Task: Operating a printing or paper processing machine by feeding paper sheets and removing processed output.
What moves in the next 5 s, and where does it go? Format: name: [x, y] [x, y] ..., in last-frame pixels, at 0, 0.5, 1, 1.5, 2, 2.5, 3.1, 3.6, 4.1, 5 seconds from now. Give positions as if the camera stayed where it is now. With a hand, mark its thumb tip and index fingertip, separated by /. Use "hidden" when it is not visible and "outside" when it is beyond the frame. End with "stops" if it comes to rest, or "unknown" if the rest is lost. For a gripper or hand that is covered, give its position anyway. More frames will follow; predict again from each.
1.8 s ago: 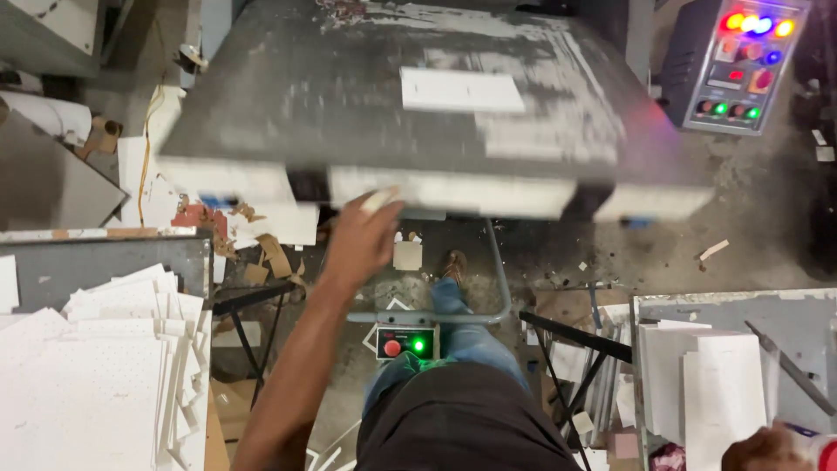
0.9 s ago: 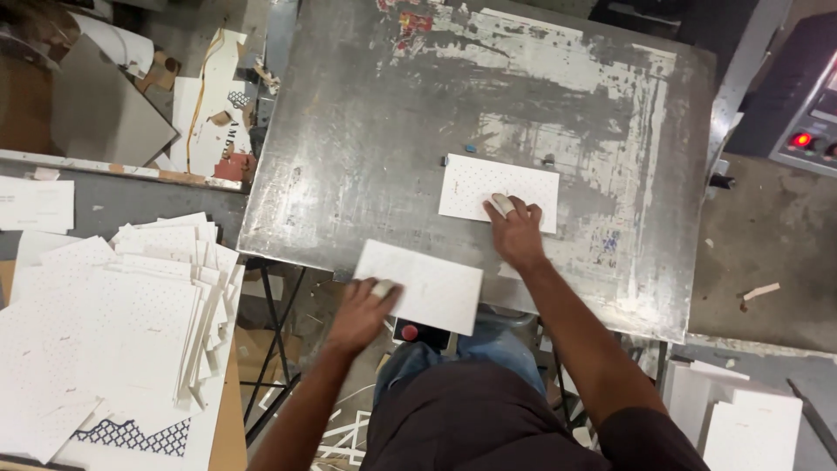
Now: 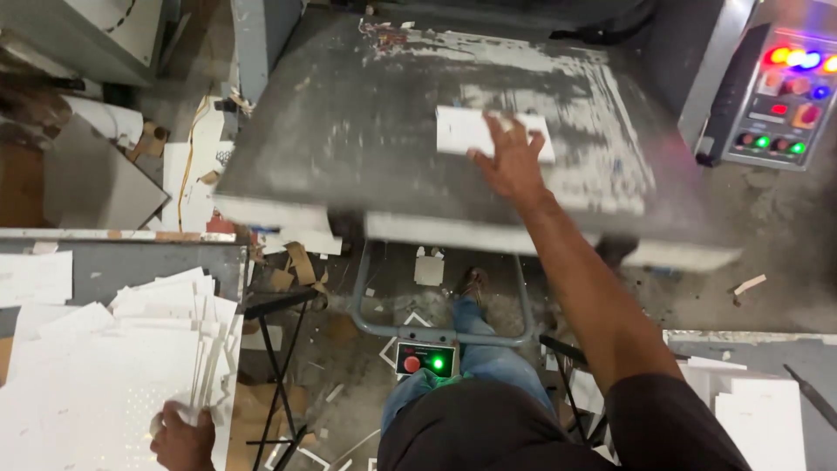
white printed card: [493, 133] hidden hidden hidden [491, 196] [434, 315] [126, 390] hidden hidden hidden
white printed card: [764, 429] [764, 429] [773, 442] [807, 447] [601, 206] [484, 212] [484, 209] [520, 100] hidden hidden
white printed card: hidden hidden hidden hidden hidden [769, 431] [769, 431] [769, 431] [779, 449] hidden
left hand: [209, 410]/[171, 404] [218, 390]/[187, 375] [263, 354]/[238, 338] [356, 274]/[357, 250] [483, 253]/[476, 213] [404, 334]/[414, 313] [167, 421]/[153, 421] [199, 400]/[163, 404] unknown
right hand: [471, 162]/[486, 123] [646, 348]/[686, 337] [729, 451]/[739, 464] [787, 457]/[794, 447] [610, 251]/[600, 220] [489, 241]/[477, 221] [459, 219]/[477, 184] [606, 244]/[616, 229] [714, 461]/[735, 467] [805, 464]/[807, 456]

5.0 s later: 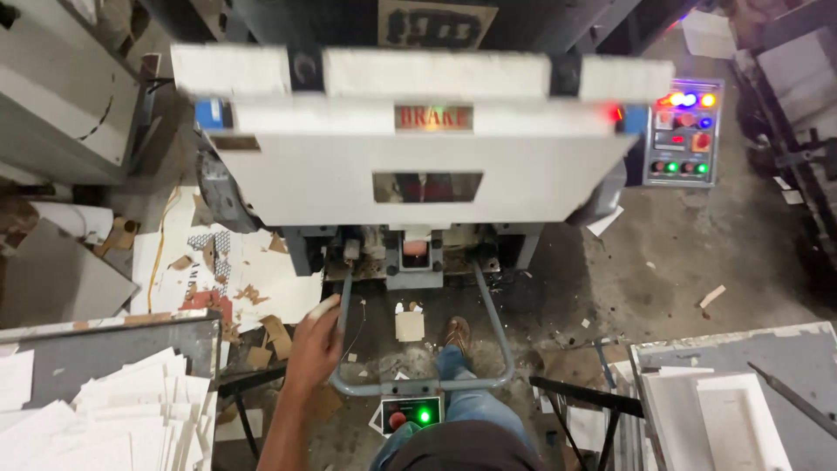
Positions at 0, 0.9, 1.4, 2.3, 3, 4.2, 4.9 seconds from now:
white printed card: hidden [424, 336] [257, 362] hidden hidden hidden hidden
white printed card: hidden [437, 250] [429, 246] hidden hidden [434, 261] [323, 358]
white printed card: [741, 425] [741, 425] [741, 425] [741, 425] [760, 442] [484, 230] [439, 258]
left hand: [339, 326]/[341, 306] [406, 373]/[409, 344] [221, 406]/[225, 378] [221, 456]/[190, 446] [310, 416]/[304, 393] [459, 326]/[441, 285] [305, 395]/[309, 372]
right hand: [792, 446]/[793, 438] [466, 289]/[449, 273] [454, 281]/[439, 263] [460, 214]/[464, 195] outside [509, 259]/[497, 247] [462, 286]/[446, 272]

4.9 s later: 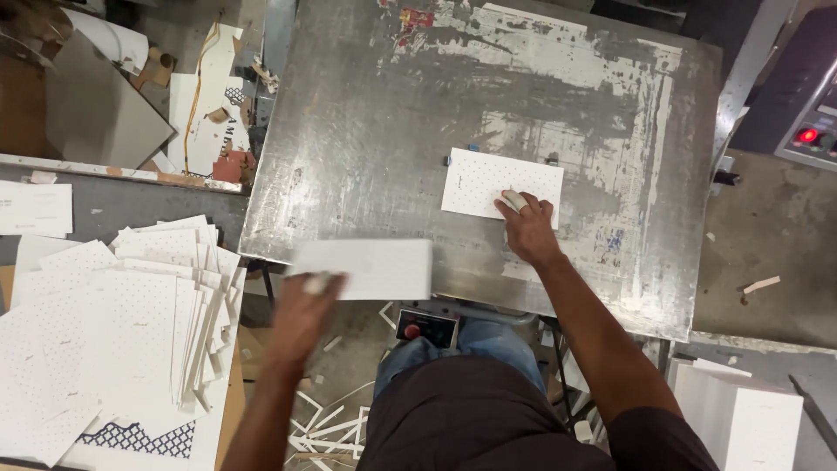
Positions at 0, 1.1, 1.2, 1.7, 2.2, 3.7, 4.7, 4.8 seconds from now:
white printed card: [502, 188] hidden hidden hidden hidden [244, 258] hidden hidden
white printed card: [762, 433] [762, 433] [762, 433] [763, 447] outside [509, 185] hidden hidden
left hand: [332, 294]/[338, 274] [241, 331]/[220, 315] [261, 325]/[248, 307] [306, 302]/[300, 281] [364, 252]/[366, 231] [200, 299]/[198, 287] [268, 322]/[260, 306] [276, 321]/[269, 302]
right hand: [512, 221]/[498, 202] [629, 261]/[649, 248] [666, 325]/[711, 318] [706, 445]/[727, 457] outside/[803, 470] [506, 223]/[509, 196] [673, 323]/[704, 319] [680, 342]/[723, 340]

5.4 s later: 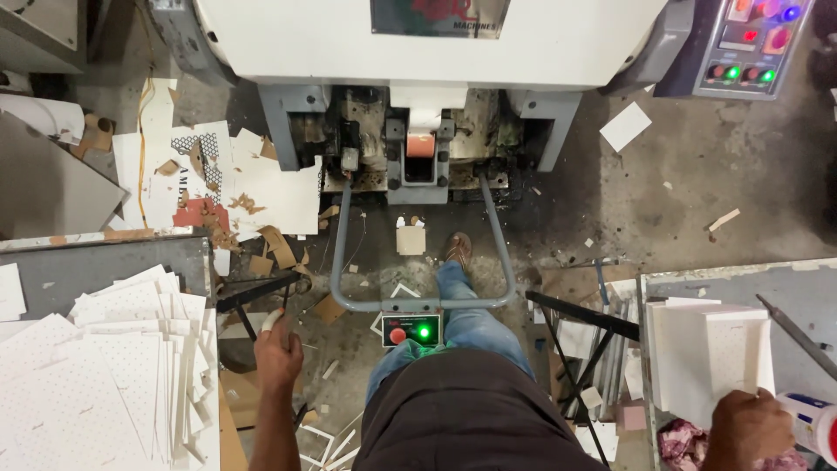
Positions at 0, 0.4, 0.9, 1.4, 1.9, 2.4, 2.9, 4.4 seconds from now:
white printed card: hidden hidden [452, 159] [408, 282] [178, 288] hidden hidden hidden
white printed card: [740, 364] [689, 278] [595, 119] [447, 182] [442, 174] [440, 112] hidden [436, 159]
white printed card: hidden [726, 372] [726, 372] [726, 372] [726, 372] [726, 372] [726, 372] [665, 210]
left hand: [292, 332]/[288, 313] [337, 263]/[342, 241] [455, 217]/[444, 173] [385, 306]/[395, 286] [164, 351]/[157, 322] [174, 353]/[138, 332] [312, 358]/[311, 336] [446, 216]/[440, 177]

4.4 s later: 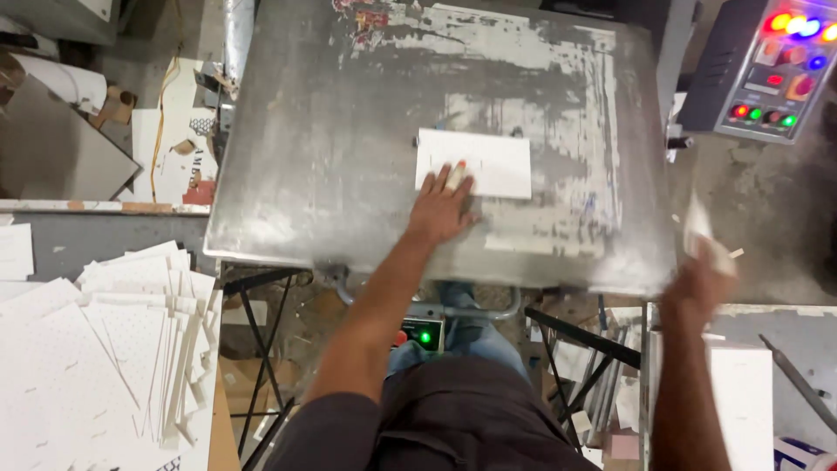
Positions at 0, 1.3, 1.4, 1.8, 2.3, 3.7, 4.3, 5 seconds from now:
white printed card: [473, 164] outside outside hidden hidden hidden hidden hidden
white printed card: [700, 233] [468, 181] [473, 163] hidden hidden [446, 212] [348, 290] hidden
white printed card: [741, 408] [741, 408] [741, 408] [741, 408] [749, 406] [496, 177] [460, 182] [473, 153]
left hand: [475, 220]/[471, 181] [108, 381]/[26, 380] [151, 361]/[94, 354] [309, 346]/[299, 317] [341, 320]/[347, 300] [470, 267]/[458, 219] [320, 308]/[334, 281] [145, 407]/[84, 396]
right hand: [697, 261]/[702, 244] [458, 204]/[473, 169] [461, 185]/[477, 150] [518, 176]/[528, 156] [684, 414]/[753, 423] [522, 212]/[514, 197] [487, 220]/[476, 204] [464, 175]/[484, 140]

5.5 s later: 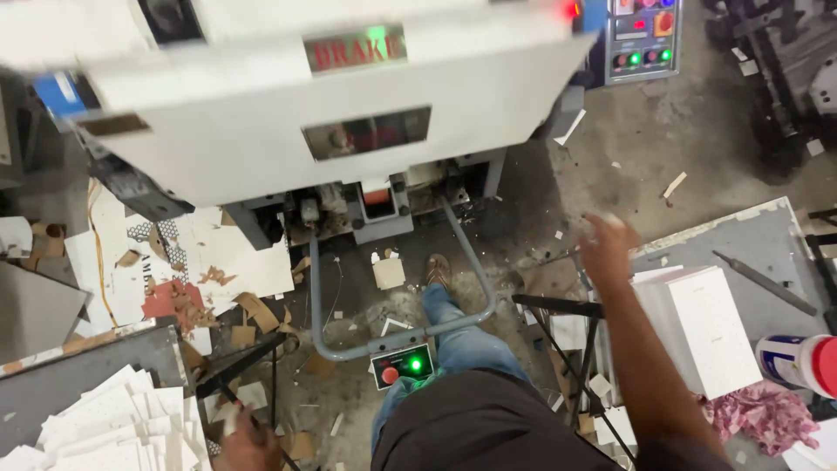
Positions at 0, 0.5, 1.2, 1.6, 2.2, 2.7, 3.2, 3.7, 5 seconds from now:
white printed card: hidden hidden hidden [367, 201] [351, 338] outside hidden hidden hidden
white printed card: [714, 331] [721, 326] [729, 192] [462, 156] [379, 217] [379, 212] [343, 138] hidden [365, 131]
white printed card: hidden hidden [692, 318] [692, 318] [692, 318] [692, 318] [692, 318] [692, 318] [632, 168]
left hand: [261, 426]/[244, 406] [304, 389]/[302, 365] [330, 277]/[331, 253] [407, 239]/[386, 203] [350, 364]/[358, 335] outside outside [304, 416]/[293, 396] [382, 224]/[375, 192]
right hand: [576, 243]/[586, 218] [693, 345]/[701, 341] [742, 254]/[740, 240] [507, 181]/[502, 166] [410, 240]/[394, 229] [394, 244]/[388, 210] [372, 157]/[374, 121] [615, 274]/[658, 247] [656, 212]/[656, 199]

